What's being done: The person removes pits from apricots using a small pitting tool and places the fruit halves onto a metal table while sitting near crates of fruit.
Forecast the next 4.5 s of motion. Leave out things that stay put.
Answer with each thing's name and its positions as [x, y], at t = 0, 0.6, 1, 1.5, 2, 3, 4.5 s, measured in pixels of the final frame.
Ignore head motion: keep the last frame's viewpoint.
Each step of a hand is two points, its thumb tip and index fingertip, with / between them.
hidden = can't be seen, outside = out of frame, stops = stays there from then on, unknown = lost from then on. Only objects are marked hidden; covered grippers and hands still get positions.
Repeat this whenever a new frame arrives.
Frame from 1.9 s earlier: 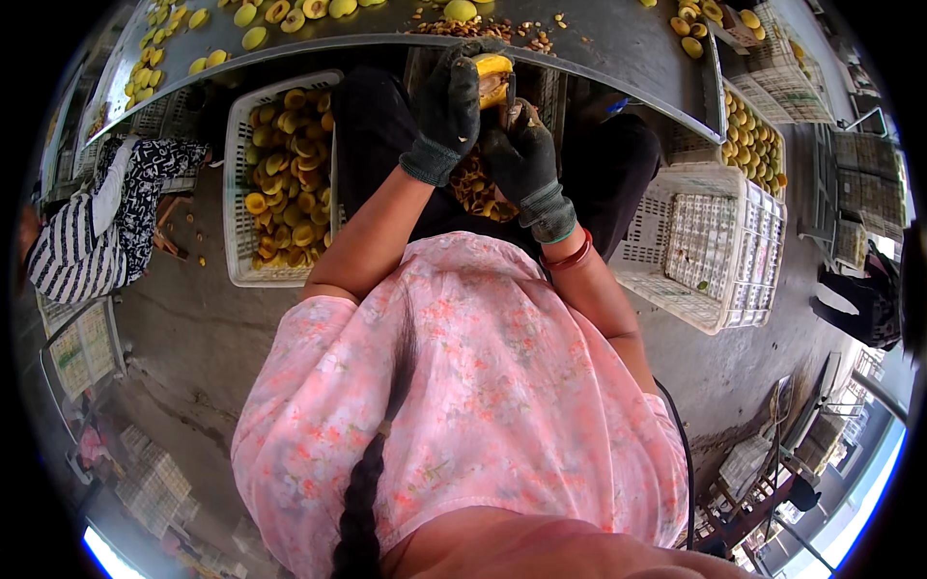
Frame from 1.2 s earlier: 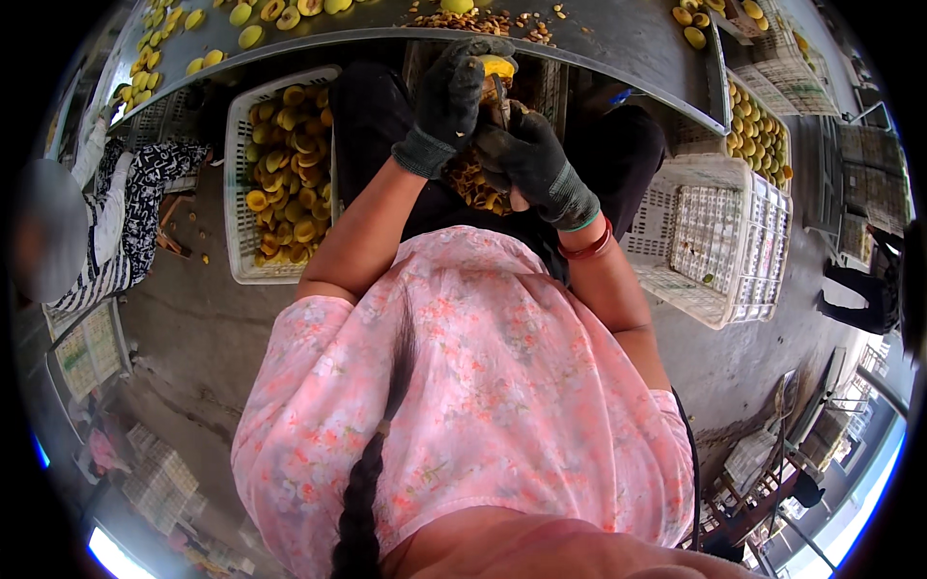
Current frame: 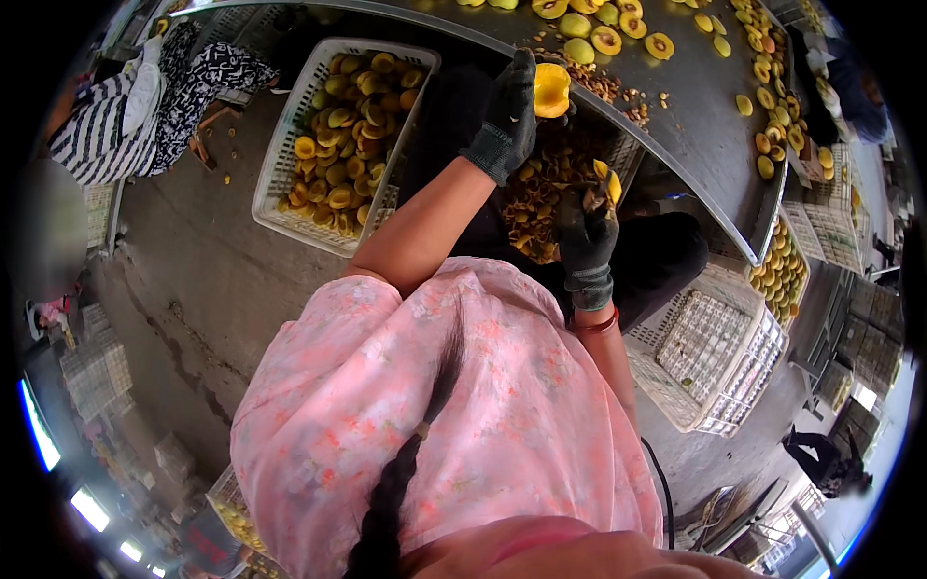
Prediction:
small metal pitting tool: [604, 197] [576, 192] [575, 193] [589, 170] [617, 147] [602, 178] [587, 182]
yellow apricot half: [578, 52] [578, 52] [581, 45] [586, 35] [617, 120] [615, 143] hidden
yellow apricot half: [605, 41] [605, 41] [605, 41] [605, 41] [605, 41] [605, 41] [577, 43]
apricot pit with flesh: [608, 181] [582, 173] [591, 181] hidden hidden hidden hidden
left hand: [519, 54]/[554, 69] [407, 4]/outside [594, 63]/[572, 45] [572, 29]/[580, 30] [612, 101]/[627, 98] [608, 124]/[618, 124] [582, 45]/[578, 19]
right hand: [567, 205]/[561, 198] [557, 194]/[556, 200] [561, 192]/[568, 195] [573, 176]/[575, 181] [594, 162]/[604, 160] [581, 186]/[578, 188] [572, 192]/[573, 200]

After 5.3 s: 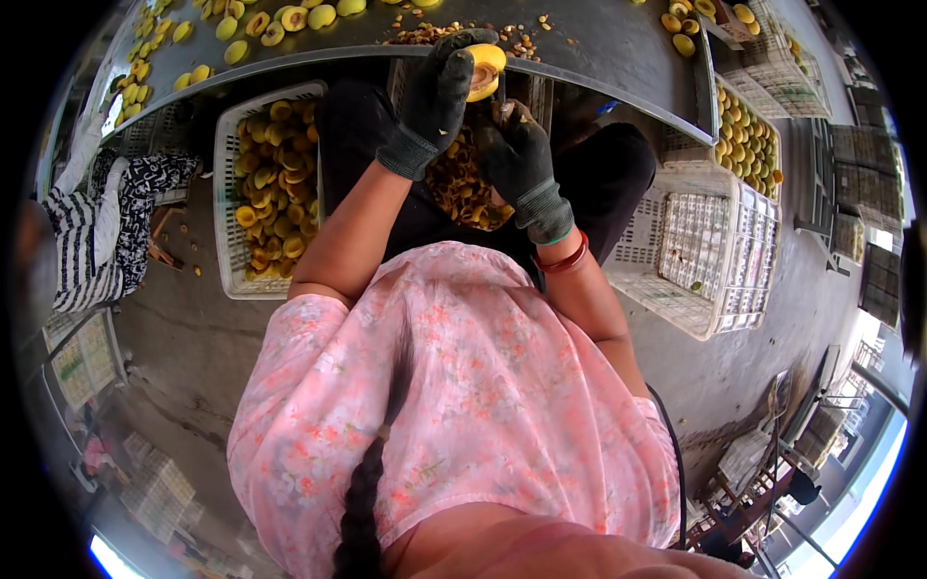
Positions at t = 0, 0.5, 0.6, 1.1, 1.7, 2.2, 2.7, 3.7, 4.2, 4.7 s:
small metal pitting tool: [503, 104] [500, 107] [497, 107] [489, 117] [489, 134] [486, 133] [479, 138] [494, 141] [485, 135] [467, 142]
yellow apricot half: [482, 71] [478, 79] [480, 78] [477, 83] [484, 96] [492, 97] [434, 68] hidden hidden hidden
left hand: [466, 55]/[485, 40] [474, 82]/[482, 45] [475, 85]/[487, 47] [470, 90]/[482, 53] [480, 94]/[494, 67] [476, 91]/[491, 75] [411, 52]/[445, 54] [263, 42]/[236, 41] [262, 6]/[242, 6] outside
right hand: [481, 125]/[482, 123] [472, 128]/[470, 132] [471, 128]/[468, 133] [467, 136]/[463, 143] [470, 154]/[469, 160] [469, 155]/[463, 163] [462, 163]/[461, 168] [480, 149]/[480, 154] [476, 157]/[474, 147] [451, 153]/[454, 143]

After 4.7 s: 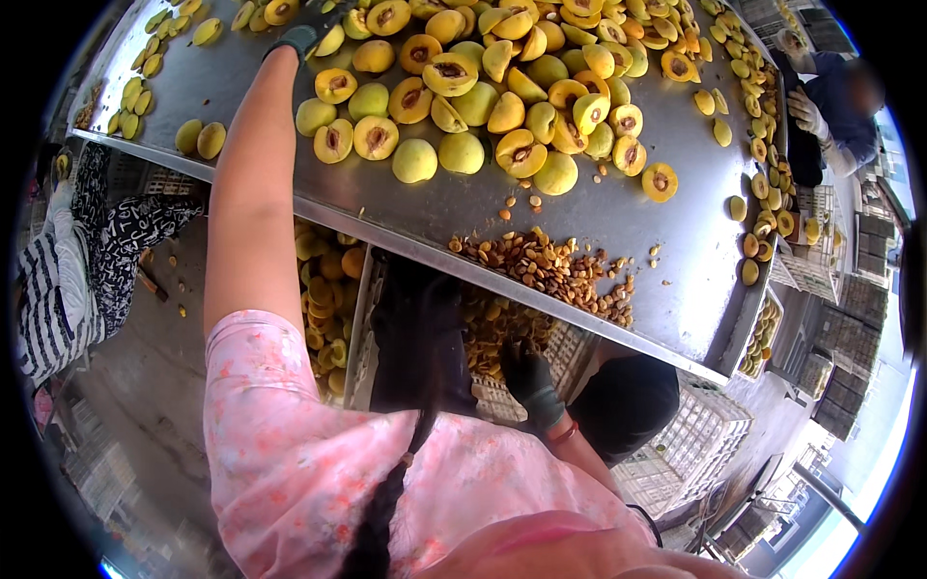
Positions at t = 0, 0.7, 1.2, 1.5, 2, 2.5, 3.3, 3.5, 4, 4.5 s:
small metal pitting tool: [523, 347] [525, 354] [638, 388] [642, 447] [603, 445] [582, 441] [562, 453] [561, 443] [556, 482] [545, 494]
yellow-green apricot half: hidden [458, 45] [604, 400] [611, 443] [589, 453] [578, 444] [575, 426] [579, 443] [568, 429] [561, 446]
left hand: [343, 13]/outside [452, 65]/[460, 31] [574, 404]/[614, 394] [585, 464]/[613, 419] [579, 465]/[608, 424] [572, 443]/[601, 417] [549, 430]/[588, 397] [575, 454]/[574, 418] [564, 429]/[572, 401] [568, 442]/[576, 424]
right hand: [504, 354]/[509, 341] [514, 359]/[520, 354] [621, 403]/[602, 382] [622, 458]/[614, 435] [579, 457]/[592, 451] [554, 455]/[557, 451] [545, 462]/[544, 460] [538, 458]/[540, 455] [534, 494]/[532, 493] [532, 505]/[530, 500]

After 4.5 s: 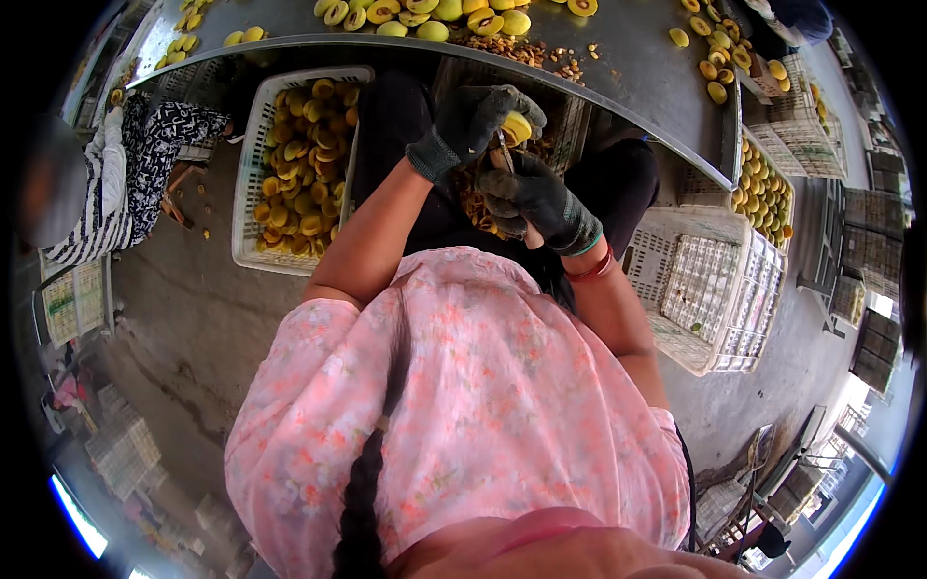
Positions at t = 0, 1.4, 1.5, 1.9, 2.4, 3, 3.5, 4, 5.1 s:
small metal pitting tool: [503, 156] [520, 155] [519, 151] [536, 107] [534, 118] [511, 126] [503, 136] [502, 152] [500, 164]
yellow apricot half: [485, 22] [490, 25] [495, 23] [495, 57] [509, 86] [507, 97] [506, 102] [511, 119] [435, 82]
left hand: [504, 87]/[527, 115] [496, 24]/[468, 4] [504, 20]/outside [498, 56]/[490, 37] [519, 95]/[516, 60] [463, 69]/[516, 80] [481, 74]/[514, 83] [495, 89]/[522, 105] [402, 64]/[414, 60]
right hand: [492, 176]/[491, 177] [504, 165]/[506, 171] [505, 160]/[506, 166] [519, 125]/[526, 122] [519, 138]/[522, 131] [489, 148]/[484, 145] [481, 163]/[478, 162] [486, 177]/[485, 180] [485, 189]/[485, 190]

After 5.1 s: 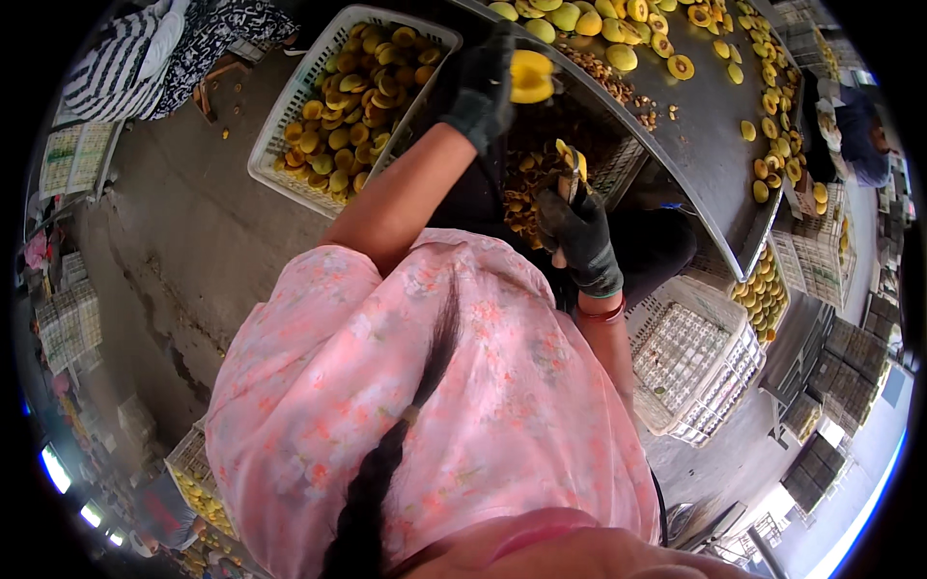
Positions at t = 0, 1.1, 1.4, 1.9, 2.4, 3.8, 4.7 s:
small metal pitting tool: [569, 179] [555, 180] [576, 164] [623, 152] [613, 147] [591, 153] [576, 167]
yellow apricot half: hidden [548, 11] [571, 29] [604, 126] [598, 127] [614, 133] [605, 145]
left hand: [512, 47]/[521, 48] [549, 11]/outside [571, 28]/[562, 2] [602, 95]/[615, 96] [585, 74]/[610, 100] [609, 101]/[623, 115] [619, 118]/[623, 139]
right hand: [547, 196]/[545, 197] [539, 188]/[543, 194] [556, 177]/[560, 179] [597, 148]/[603, 144] [592, 163]/[605, 163] [563, 161]/[566, 149] [546, 176]/[553, 177]

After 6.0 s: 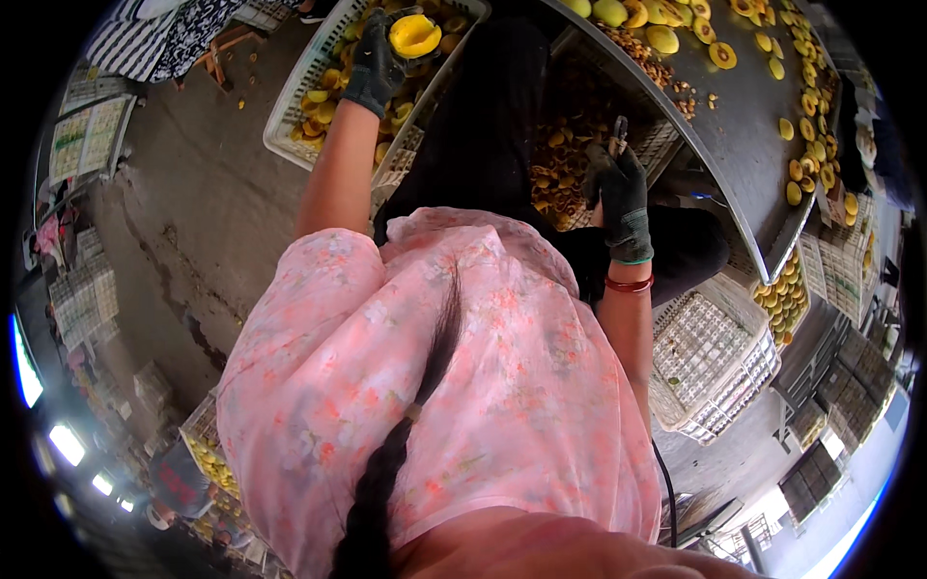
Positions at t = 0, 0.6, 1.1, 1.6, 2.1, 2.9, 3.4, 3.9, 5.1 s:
small metal pitting tool: [618, 139] [573, 147] [587, 154] [608, 157] [645, 117] [633, 126] [613, 137] [600, 141] [584, 143]
yellow apricot half: hidden hidden hidden outside [636, 87] [652, 108] [623, 116] [618, 120] [547, 31]
left hand: [404, 20]/[426, 13] [392, 146]/[376, 130] outside outside [639, 48]/[655, 66] [651, 45]/[673, 96] [624, 72]/[631, 92] [627, 78]/[627, 114] outside/[563, 10]
right hand: [600, 149]/[595, 152] [557, 170]/[559, 173] [563, 182]/[561, 181] [588, 167]/[590, 171] [628, 133]/[642, 130] [608, 144]/[619, 133] [586, 162]/[577, 147] [576, 161]/[571, 145] [569, 154]/[582, 142]

